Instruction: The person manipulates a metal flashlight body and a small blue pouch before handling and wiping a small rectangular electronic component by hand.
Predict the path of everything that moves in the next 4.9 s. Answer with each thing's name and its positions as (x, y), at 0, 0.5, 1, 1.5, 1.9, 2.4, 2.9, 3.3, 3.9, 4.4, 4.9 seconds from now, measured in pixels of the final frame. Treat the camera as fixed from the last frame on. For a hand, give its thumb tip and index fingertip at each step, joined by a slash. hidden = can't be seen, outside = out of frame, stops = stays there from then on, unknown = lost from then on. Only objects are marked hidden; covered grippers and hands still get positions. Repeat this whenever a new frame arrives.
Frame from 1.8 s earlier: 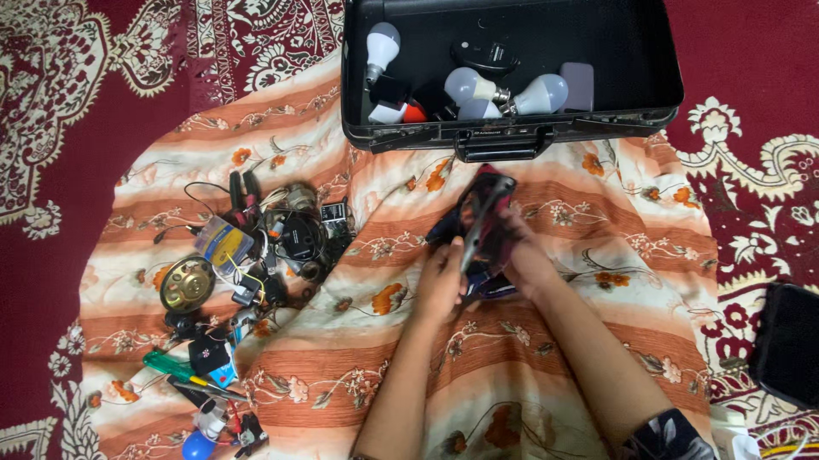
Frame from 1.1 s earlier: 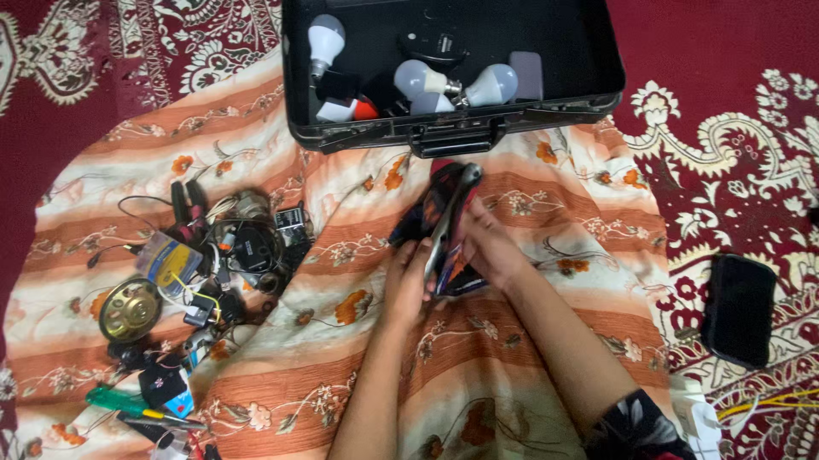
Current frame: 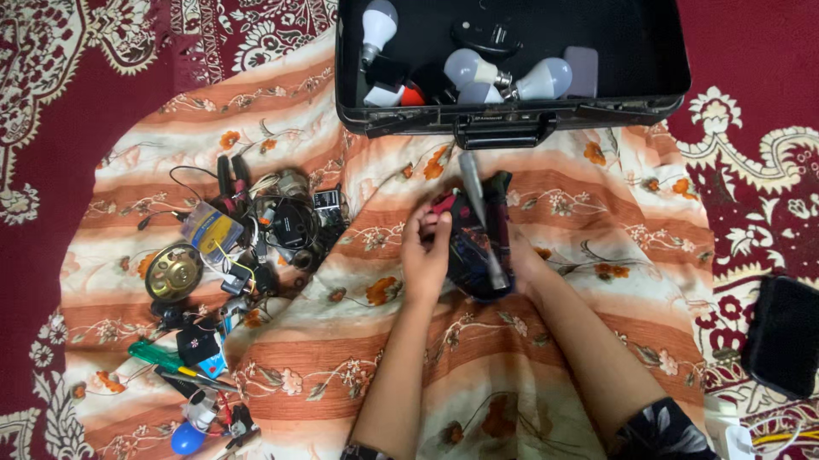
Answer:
silver metal flashlight body: (481, 220) (459, 240) (451, 216) (443, 216) (438, 216) (411, 225) (416, 221) (410, 216) (414, 223) stops
left hand: (447, 217)/(432, 205) (420, 210)/(421, 212) (410, 210)/(409, 216) (417, 215)/(418, 210) (424, 219)/(413, 213) (416, 223)/(417, 222) (445, 225)/(433, 210) (444, 224)/(430, 213) (438, 220)/(431, 213) (440, 221)/(440, 201) (453, 228)/(449, 202)
right hand: (486, 225)/(473, 225) (490, 221)/(474, 226) (533, 197)/(512, 197) (511, 197)/(503, 191) (503, 206)/(506, 202) (457, 244)/(456, 224) (491, 220)/(482, 233) (473, 238)/(476, 231) (472, 236)/(473, 226) (491, 217)/(488, 212) (499, 215)/(485, 231)

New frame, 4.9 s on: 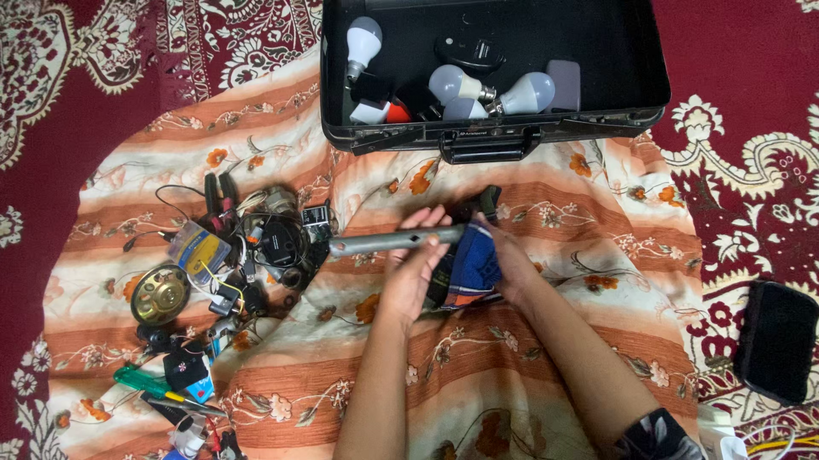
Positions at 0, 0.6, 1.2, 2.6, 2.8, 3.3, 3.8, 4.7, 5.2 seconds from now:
silver metal flashlight body: (399, 239) (392, 237) (442, 192) hidden (515, 185) (445, 248) (474, 184) (454, 196) (451, 203)
red, blue and green patterned cloth: (471, 256) (465, 247) (455, 245) (468, 234) (463, 227) (464, 230) (454, 232) (474, 228) (460, 231)
left hand: (439, 238)/(435, 212) (413, 224)/(409, 203) (432, 234)/(428, 224) (458, 249)/(445, 249) (459, 253)/(443, 241) (434, 234)/(428, 232) (430, 235)/(429, 228) (432, 233)/(419, 213) (436, 238)/(422, 218)
right hand: (486, 224)/(472, 240) (487, 219)/(476, 222) (454, 253)/(447, 225) (505, 215)/(488, 210) (470, 227)/(483, 207) (478, 219)/(476, 218) (448, 245)/(444, 230) (497, 201)/(495, 188) (485, 225)/(454, 189)

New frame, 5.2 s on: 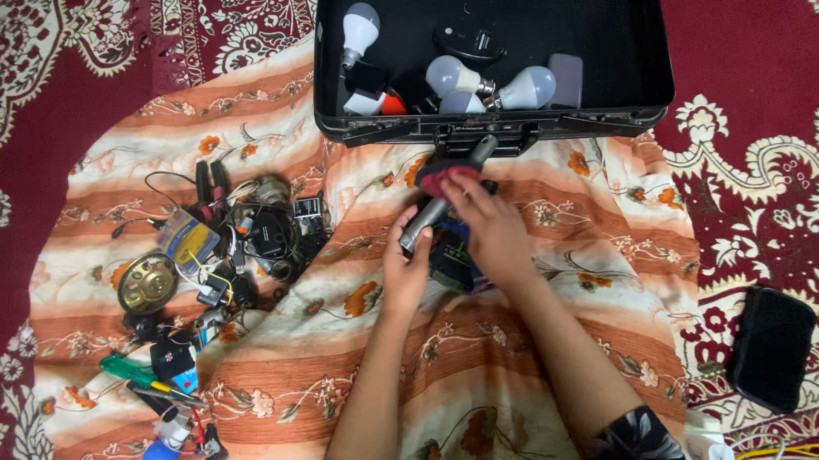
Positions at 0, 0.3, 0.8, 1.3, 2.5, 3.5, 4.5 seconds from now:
silver metal flashlight body: (444, 197) (458, 176) (465, 179) (468, 170) (451, 189) (443, 197) (505, 197)
red, blue and green patterned cloth: (452, 226) (448, 216) (449, 218) (454, 208) (478, 217) (460, 210) (475, 214)
left hand: (428, 233)/(414, 211) (425, 232)/(413, 208) (429, 236)/(422, 213) (432, 236)/(413, 211) (417, 221)/(427, 241) (411, 220)/(421, 229) (468, 246)/(466, 218)
right hand: (478, 221)/(446, 183) (458, 261)/(419, 217) (453, 261)/(423, 221) (448, 255)/(420, 215) (502, 223)/(501, 161) (486, 233)/(471, 176) (516, 222)/(492, 208)

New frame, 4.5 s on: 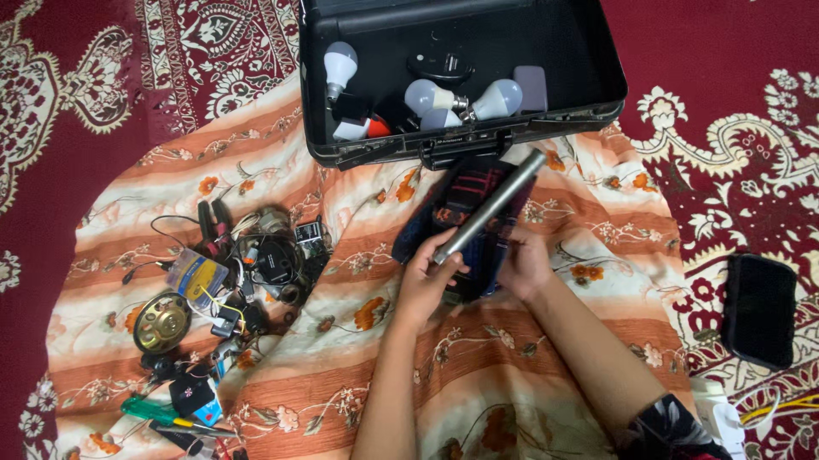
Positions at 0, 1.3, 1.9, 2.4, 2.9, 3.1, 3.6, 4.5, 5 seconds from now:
silver metal flashlight body: (488, 208) (477, 213) (486, 191) (395, 250) (392, 260) (432, 239) (404, 229) (557, 76) (565, 63)
red, blue and green patterned cloth: (463, 227) (459, 234) (450, 226) (443, 236) (453, 242) (461, 240) (459, 252) stops
left hand: (460, 258)/(455, 232) (403, 239)/(439, 266) (438, 239)/(458, 257) (374, 236)/(391, 229) (359, 242)/(373, 226) (414, 230)/(426, 227) (375, 219)/(384, 216) (566, 143)/(535, 106) (543, 181)/(532, 135)
right hand: (501, 230)/(478, 219) (468, 230)/(463, 223) (467, 231)/(454, 229) (436, 264)/(445, 259) (446, 254)/(447, 252) (494, 215)/(488, 216) (434, 239)/(431, 210) (570, 114)/(585, 116) (540, 145)/(560, 105)

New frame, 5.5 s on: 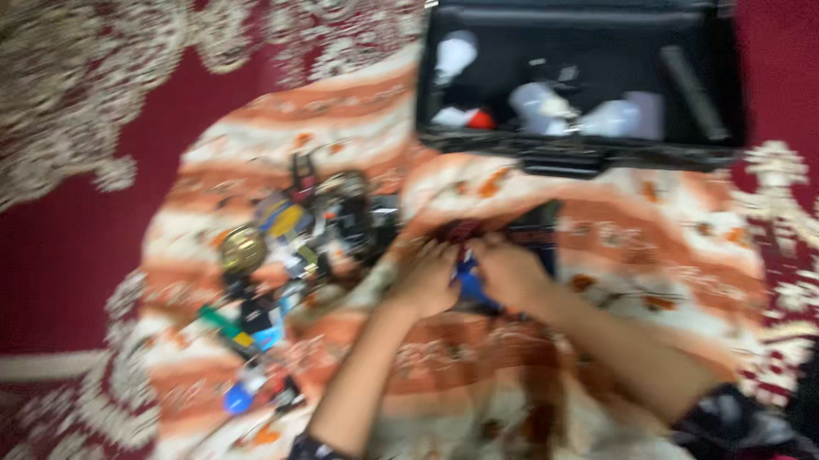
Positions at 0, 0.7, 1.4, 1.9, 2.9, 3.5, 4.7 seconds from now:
red, blue and green patterned cloth: (496, 259) (334, 243) (347, 258) (358, 253) (637, 268) (583, 242) (556, 247)
flat black rectangular battery: (257, 314) (257, 314) (256, 299) (256, 292) (481, 235) (480, 245) (455, 250)
left hand: (455, 280)/(454, 245) (323, 274)/(326, 253) (291, 305)/(260, 282) (244, 296)/(249, 289) (476, 245)/(475, 227) (459, 230)/(478, 232) (438, 228)/(458, 231)
right hand: (480, 274)/(472, 247) (355, 234)/(340, 213) (298, 286)/(284, 280) (294, 268)/(279, 256) (597, 196)/(600, 188) (517, 272)/(518, 221) (483, 293)/(463, 252)

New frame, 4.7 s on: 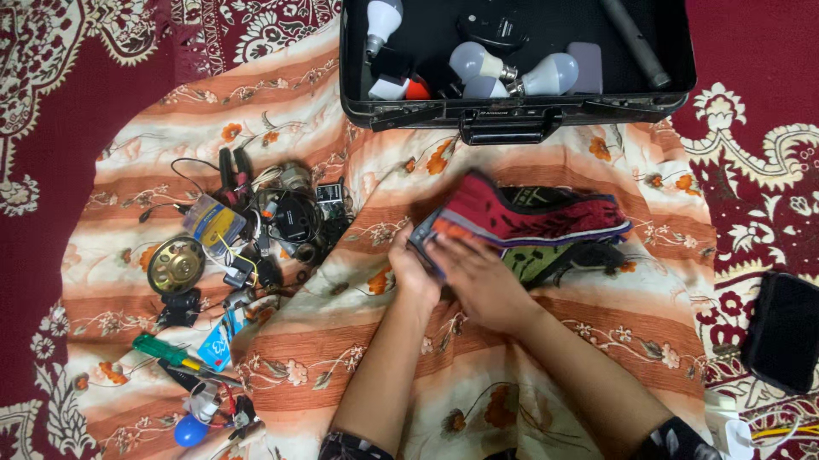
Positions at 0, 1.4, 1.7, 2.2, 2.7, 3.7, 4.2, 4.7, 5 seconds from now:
flat black rectangular battery: (426, 243) (445, 238) (440, 236) (436, 231) (431, 227) (431, 227) (438, 218) (438, 225) (434, 217)
right hand: (460, 283)/(435, 244) (494, 237)/(488, 228) (459, 263)/(467, 224) (456, 268)/(446, 246) (446, 286)/(427, 255) (460, 282)/(430, 246) (450, 282)/(425, 250) (452, 273)/(441, 224) (444, 300)/(425, 246)

